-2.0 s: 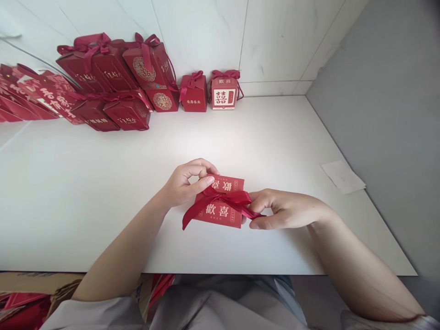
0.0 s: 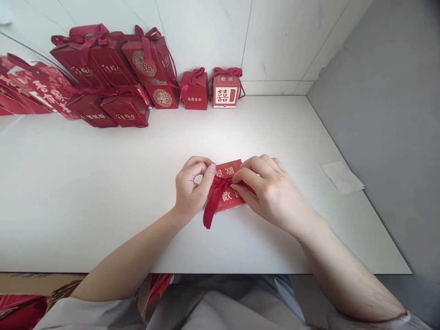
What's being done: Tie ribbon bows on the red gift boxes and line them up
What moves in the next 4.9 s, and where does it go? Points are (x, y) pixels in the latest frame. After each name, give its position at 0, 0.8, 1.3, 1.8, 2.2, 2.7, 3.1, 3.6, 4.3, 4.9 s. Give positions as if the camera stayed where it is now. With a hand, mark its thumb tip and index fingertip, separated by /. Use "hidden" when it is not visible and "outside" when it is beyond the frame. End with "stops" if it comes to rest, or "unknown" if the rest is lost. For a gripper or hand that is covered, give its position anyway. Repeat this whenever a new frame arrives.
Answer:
left hand: (213, 167)/(210, 185) (216, 167)/(212, 185) (212, 164)/(214, 184) (229, 179)/(209, 186) (231, 182)/(208, 188) (232, 181)/(210, 189) (235, 180)/(214, 190) (219, 165)/(214, 182) (229, 176)/(217, 177) (221, 207)/(213, 216)
right hand: (238, 180)/(239, 186) (246, 180)/(244, 186) (263, 168)/(261, 168) (257, 166)/(254, 175) (256, 195)/(272, 196) (264, 201)/(284, 205) (260, 224)/(280, 228) (273, 186)/(283, 199) (255, 192)/(252, 198) (253, 181)/(256, 194)

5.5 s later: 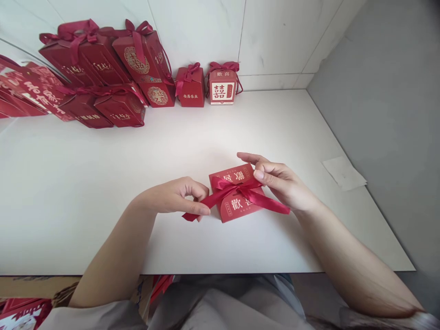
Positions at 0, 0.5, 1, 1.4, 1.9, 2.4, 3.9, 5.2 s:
red gift box with ribbon bow: (236, 192) (237, 196) (237, 197) (237, 198) (237, 198) (236, 198) (227, 186) (225, 173)
left hand: (212, 214)/(200, 222) (209, 223)/(194, 227) (205, 216)/(205, 218) (215, 199)/(217, 177) (222, 197)/(219, 199) (220, 185)/(209, 199) (211, 204)/(221, 168) (206, 192)/(213, 154)
right hand: (252, 171)/(261, 188) (251, 172)/(259, 188) (266, 156)/(258, 168) (272, 194)/(249, 164) (264, 174)/(260, 178) (268, 209)/(286, 217) (247, 210)/(229, 166) (258, 163)/(249, 164)

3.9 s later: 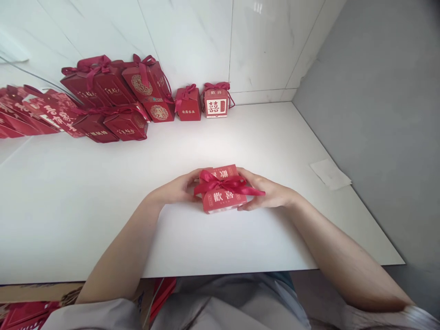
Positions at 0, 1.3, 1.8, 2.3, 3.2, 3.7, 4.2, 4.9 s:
red gift box with ribbon bow: (223, 189) (220, 177) (219, 175) (218, 175) (218, 173) (218, 170) (215, 173) (217, 174)
left hand: (208, 206)/(217, 174) (203, 194)/(210, 162) (213, 162)/(214, 160) (216, 168)/(217, 168) (199, 169)/(193, 185) (208, 206)/(199, 219) (201, 164)/(196, 175) (209, 167)/(207, 162)
right hand: (241, 210)/(224, 171) (248, 167)/(241, 168) (238, 165)/(235, 173) (223, 155)/(234, 161) (232, 198)/(234, 147) (230, 196)/(233, 148) (235, 153)/(235, 165) (223, 148)/(229, 166)

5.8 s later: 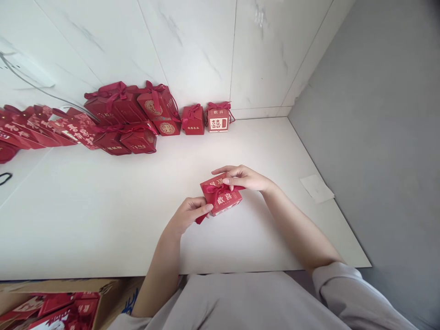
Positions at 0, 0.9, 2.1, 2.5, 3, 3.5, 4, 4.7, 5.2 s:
red gift box with ribbon bow: (221, 193) (225, 195) (227, 195) (227, 194) stops
left hand: (212, 204)/(206, 217) (215, 214)/(203, 223) (215, 190)/(214, 192) (218, 185)/(217, 197) (216, 179)/(219, 191) (215, 177)/(216, 193) (222, 182)/(218, 195) (216, 177)/(212, 193) (218, 177)/(222, 187)
right hand: (224, 181)/(230, 190) (226, 177)/(230, 185) (232, 176)/(234, 182) (247, 179)/(242, 179) (243, 195)/(255, 199) (246, 194)/(257, 199) (248, 191)/(250, 188) (253, 193)/(255, 197) (250, 188)/(252, 189)

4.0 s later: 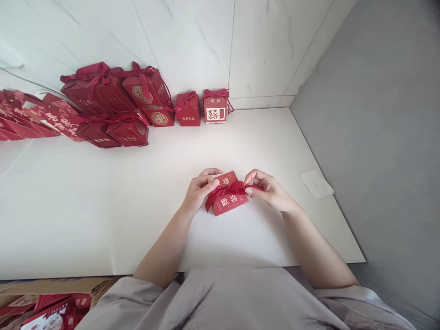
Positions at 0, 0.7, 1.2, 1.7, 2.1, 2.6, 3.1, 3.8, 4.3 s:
left hand: (217, 180)/(213, 193) (212, 174)/(207, 190) (214, 174)/(217, 184) (218, 181)/(216, 195) (224, 190)/(219, 194) (224, 196)/(224, 189) (222, 196)/(223, 188) (212, 186)/(216, 193) (224, 210)/(207, 164)
right hand: (245, 190)/(247, 186) (250, 192)/(253, 196) (247, 186)/(250, 187) (242, 184)/(240, 190) (239, 183)/(243, 194) (240, 181)/(244, 194) (240, 182)/(244, 195) (243, 178)/(239, 189) (249, 177)/(246, 186)

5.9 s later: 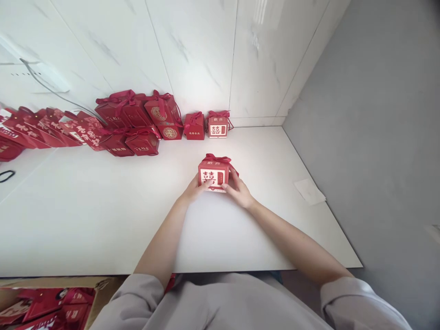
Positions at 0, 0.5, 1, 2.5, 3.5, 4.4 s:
red gift box with ribbon bow: (214, 174) (207, 165) (207, 166) (220, 165) (206, 172) (212, 181)
left hand: (213, 180)/(213, 171) (199, 171)/(199, 163) (194, 172)/(197, 166) (210, 179)/(212, 167) (191, 168)/(212, 171) (189, 181)/(184, 163)

